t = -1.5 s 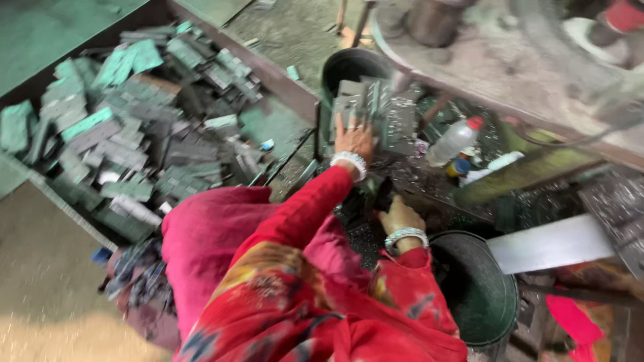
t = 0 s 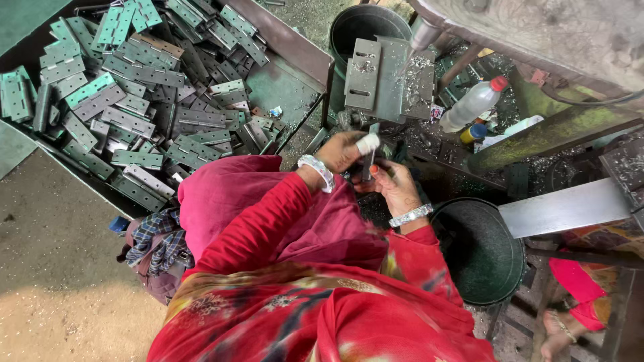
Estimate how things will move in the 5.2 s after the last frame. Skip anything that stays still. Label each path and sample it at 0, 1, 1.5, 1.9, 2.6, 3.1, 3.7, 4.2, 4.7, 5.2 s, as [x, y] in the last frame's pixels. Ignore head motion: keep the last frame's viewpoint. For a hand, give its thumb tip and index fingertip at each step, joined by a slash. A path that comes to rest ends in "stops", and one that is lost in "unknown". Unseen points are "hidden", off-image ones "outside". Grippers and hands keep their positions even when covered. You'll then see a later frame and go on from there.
steel butt hinge: [368, 156] [381, 93] [383, 82] [382, 78] [386, 76] [389, 95] [390, 104] [390, 86] [387, 85] [385, 75]
machine lever with black grip: hidden [395, 169] [386, 192] [385, 197] [391, 181] [396, 164] [398, 165] [394, 180] [388, 195] [384, 193]
left hand: [374, 144]/[374, 138] [384, 127]/[371, 124] [386, 110]/[379, 96] [387, 105]/[382, 87] [380, 104]/[380, 90] [386, 119]/[379, 103] [397, 117]/[391, 109] [401, 103]/[386, 85] [391, 108]/[382, 94] [387, 103]/[382, 86]
right hand: [377, 169]/[365, 163] [386, 191]/[412, 164] [376, 202]/[400, 188] [376, 199]/[397, 186] [381, 200]/[401, 188] [392, 186]/[411, 170] [394, 186]/[409, 171] [387, 199]/[407, 184] [379, 196]/[399, 185] [377, 198]/[396, 191]

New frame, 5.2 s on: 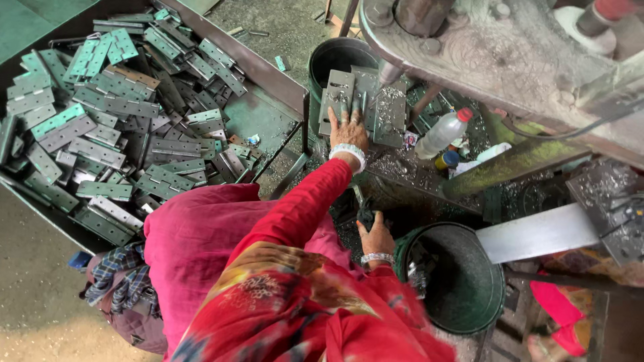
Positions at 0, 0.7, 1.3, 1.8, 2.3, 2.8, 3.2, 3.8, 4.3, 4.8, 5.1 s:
steel butt hinge: [362, 106] [363, 104] [365, 98] [365, 98] [365, 98] [365, 98] [365, 98] [372, 82] [365, 80] hidden hidden
steel butt hinge: hidden hidden hidden hidden [225, 123] [357, 134] [362, 136] [368, 115] [363, 111] [366, 108] [363, 105]
machine lever with black grip: [366, 216] [373, 194] [361, 208] [381, 181] [377, 181] [380, 184] [376, 183] [379, 194] [373, 208] [367, 220] [366, 217]
left hand: [366, 131]/[361, 115] [361, 133]/[359, 119] [347, 120]/[342, 108] [227, 124]/[228, 117] [223, 128]/[220, 116] [332, 140]/[342, 125] [364, 157]/[360, 152] [366, 139]/[363, 132] [364, 132]/[364, 116] [366, 137]/[363, 120] [365, 134]/[359, 122]
right hand: [359, 222]/[378, 214] [367, 218]/[385, 208] [360, 221]/[377, 213] [376, 204]/[393, 192] [374, 201]/[391, 190] [376, 201]/[390, 192] [383, 200]/[390, 191] [371, 222]/[387, 212] [365, 222]/[383, 212] [358, 222]/[378, 211] [358, 223]/[378, 213]

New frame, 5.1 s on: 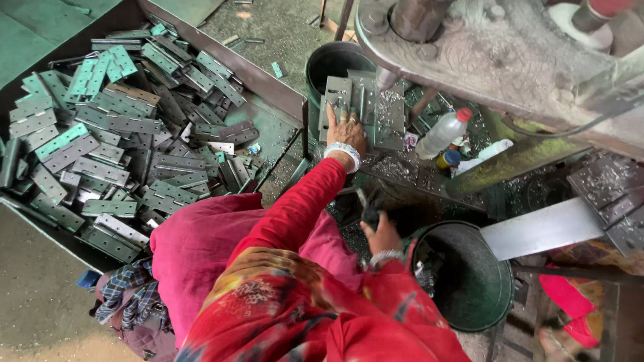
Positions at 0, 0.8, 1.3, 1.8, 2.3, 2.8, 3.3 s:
steel butt hinge: [361, 104] [360, 108] [366, 109] [360, 121] [360, 116] [361, 108] [361, 100]
machine lever with black grip: [370, 216] [371, 190] [379, 185] [370, 185] [378, 204] [377, 198] [378, 212]
left hand: [365, 133]/[358, 121] [366, 133]/[353, 118] [374, 123]/[370, 121] [367, 147]/[358, 143] [367, 138]/[359, 134] [361, 126]/[357, 121] [364, 125]/[362, 118]
right hand: [362, 222]/[382, 211] [373, 213]/[388, 197] [386, 192]/[387, 191] [383, 200]/[388, 190] [370, 222]/[390, 209] stops

